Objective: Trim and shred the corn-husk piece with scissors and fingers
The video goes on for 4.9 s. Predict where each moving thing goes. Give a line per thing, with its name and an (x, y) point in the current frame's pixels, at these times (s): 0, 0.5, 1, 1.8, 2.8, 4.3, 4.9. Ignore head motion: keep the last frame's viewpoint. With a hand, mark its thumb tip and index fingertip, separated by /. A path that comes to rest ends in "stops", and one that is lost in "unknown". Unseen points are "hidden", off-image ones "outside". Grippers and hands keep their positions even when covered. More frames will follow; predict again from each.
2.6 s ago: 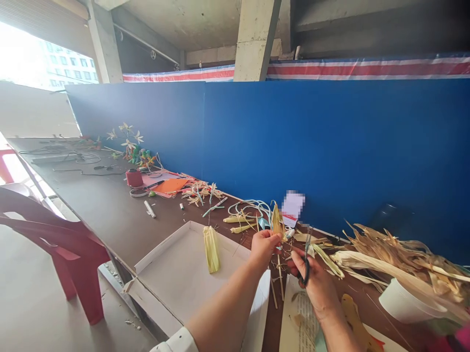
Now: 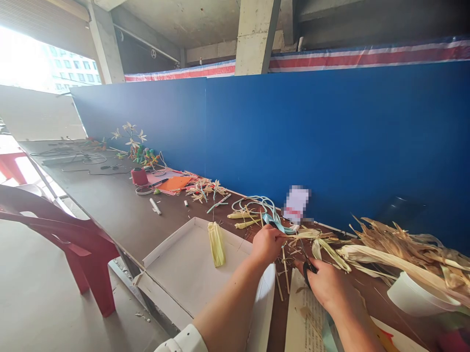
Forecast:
black-handled scissors: (307, 262) (305, 262) (304, 262) (296, 261) (300, 260) stops
yellowish corn-husk piece: (285, 237) (285, 237) (280, 222) (279, 220) (281, 220) (286, 224) (286, 224)
left hand: (284, 237)/(287, 239) (282, 238)/(283, 243) (281, 230)/(277, 235) (287, 230)/(282, 234) (290, 232)/(283, 235) (292, 236)/(286, 240) (290, 234)/(286, 238)
right hand: (300, 261)/(301, 265) (299, 261)/(300, 270) (291, 255)/(289, 260) (285, 252)/(286, 270) (289, 251)/(293, 270) (289, 256)/(293, 271) (288, 256)/(295, 272)

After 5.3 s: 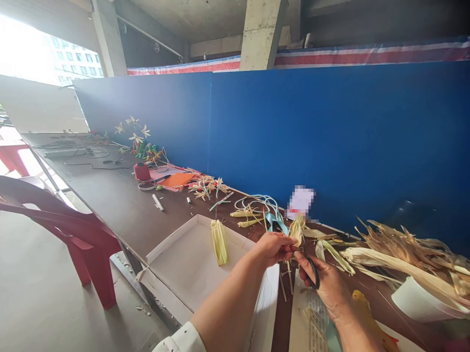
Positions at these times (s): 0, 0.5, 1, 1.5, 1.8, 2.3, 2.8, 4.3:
left hand: (300, 241)/(294, 243) (301, 240)/(294, 243) (302, 241)/(295, 244) (295, 237)/(290, 240) (292, 233)/(287, 237) (294, 232)/(285, 238) (299, 241)/(293, 243) (300, 236)/(292, 242)
right hand: (296, 255)/(302, 272) (295, 257)/(301, 268) (296, 257)/(300, 268) (296, 257)/(301, 266) (297, 258)/(300, 267) (297, 259)/(299, 265) (299, 258)/(299, 257) (300, 253)/(309, 269)

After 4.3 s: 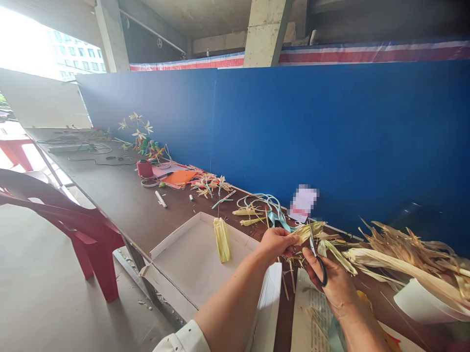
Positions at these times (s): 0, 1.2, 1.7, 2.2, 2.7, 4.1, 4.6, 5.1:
black-handled scissors: (316, 256) (305, 260) stops
yellowish corn-husk piece: (306, 233) (300, 223) (299, 222) (297, 220) (295, 218) (291, 221) (292, 222) (294, 226)
left hand: (303, 235)/(295, 241) (296, 230)/(289, 233) (295, 230)/(289, 232) (296, 230)/(290, 234) (297, 228)/(291, 235) (295, 227)/(288, 233) (296, 229)/(290, 235) (300, 231)/(292, 238)
right hand: (303, 252)/(312, 269) (295, 258)/(290, 260) (294, 256)/(289, 262) (293, 258)/(300, 275) (294, 256)/(300, 274) (292, 261)/(289, 260) (292, 261)/(290, 262) (294, 260)/(293, 264)

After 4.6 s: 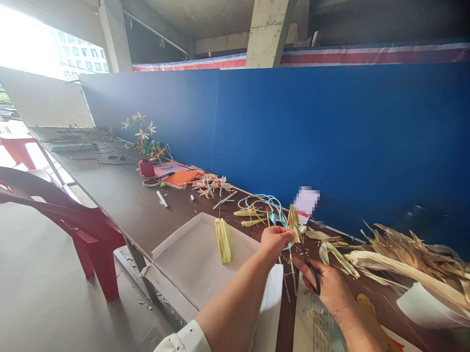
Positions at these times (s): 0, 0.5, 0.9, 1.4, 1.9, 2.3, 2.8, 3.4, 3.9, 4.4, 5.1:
yellowish corn-husk piece: (294, 224) (296, 228) (295, 228) (298, 233) (297, 233) (297, 234) (302, 238) stops
right hand: (294, 262)/(292, 264) (295, 261)/(295, 266) (294, 262)/(295, 267) (297, 259)/(303, 277) (296, 259)/(304, 277) (296, 259)/(297, 271) (298, 258)/(307, 278) (298, 258)/(306, 275) (298, 256)/(305, 276) (299, 257)/(308, 277) (298, 259)/(303, 269)

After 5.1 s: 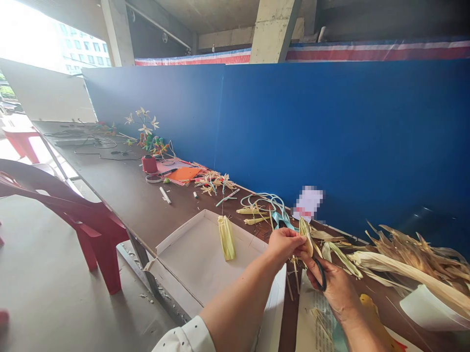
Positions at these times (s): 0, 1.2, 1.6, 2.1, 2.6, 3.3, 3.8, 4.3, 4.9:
black-handled scissors: (315, 258) (345, 257) (333, 255) (327, 254) (343, 258) (342, 259) (313, 260) stops
yellowish corn-husk piece: (305, 237) (315, 246) (304, 247) (291, 238) (297, 242) (321, 245) (291, 215) (293, 218) (294, 218)
left hand: (307, 238)/(303, 240) (314, 248)/(307, 246) (315, 243)/(306, 245) (295, 227)/(288, 234) (303, 229)/(303, 236) (321, 256)/(311, 256) (298, 224)/(291, 229) (300, 231)/(294, 233) (299, 232)/(295, 234)
right hand: (302, 259)/(307, 269) (321, 250)/(328, 239) (311, 255)/(317, 240) (307, 258)/(310, 243) (318, 252)/(327, 241) (319, 252)/(326, 244) (302, 253)/(294, 255) (299, 253)/(299, 272) (298, 252)/(301, 272)

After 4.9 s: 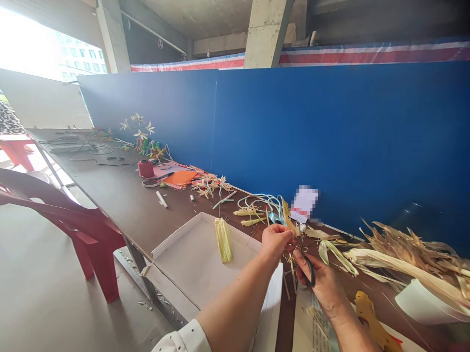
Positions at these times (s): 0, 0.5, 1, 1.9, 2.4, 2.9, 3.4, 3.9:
yellowish corn-husk piece: (289, 218) (288, 217) (288, 216) (296, 222) (296, 223) (300, 230) stops
left hand: (294, 231)/(290, 233) (296, 231)/(290, 234) (296, 229)/(290, 232) (299, 231)/(294, 235) (302, 233)/(295, 237) (306, 238)/(297, 242) (306, 240)/(298, 243) (303, 236)/(293, 239)

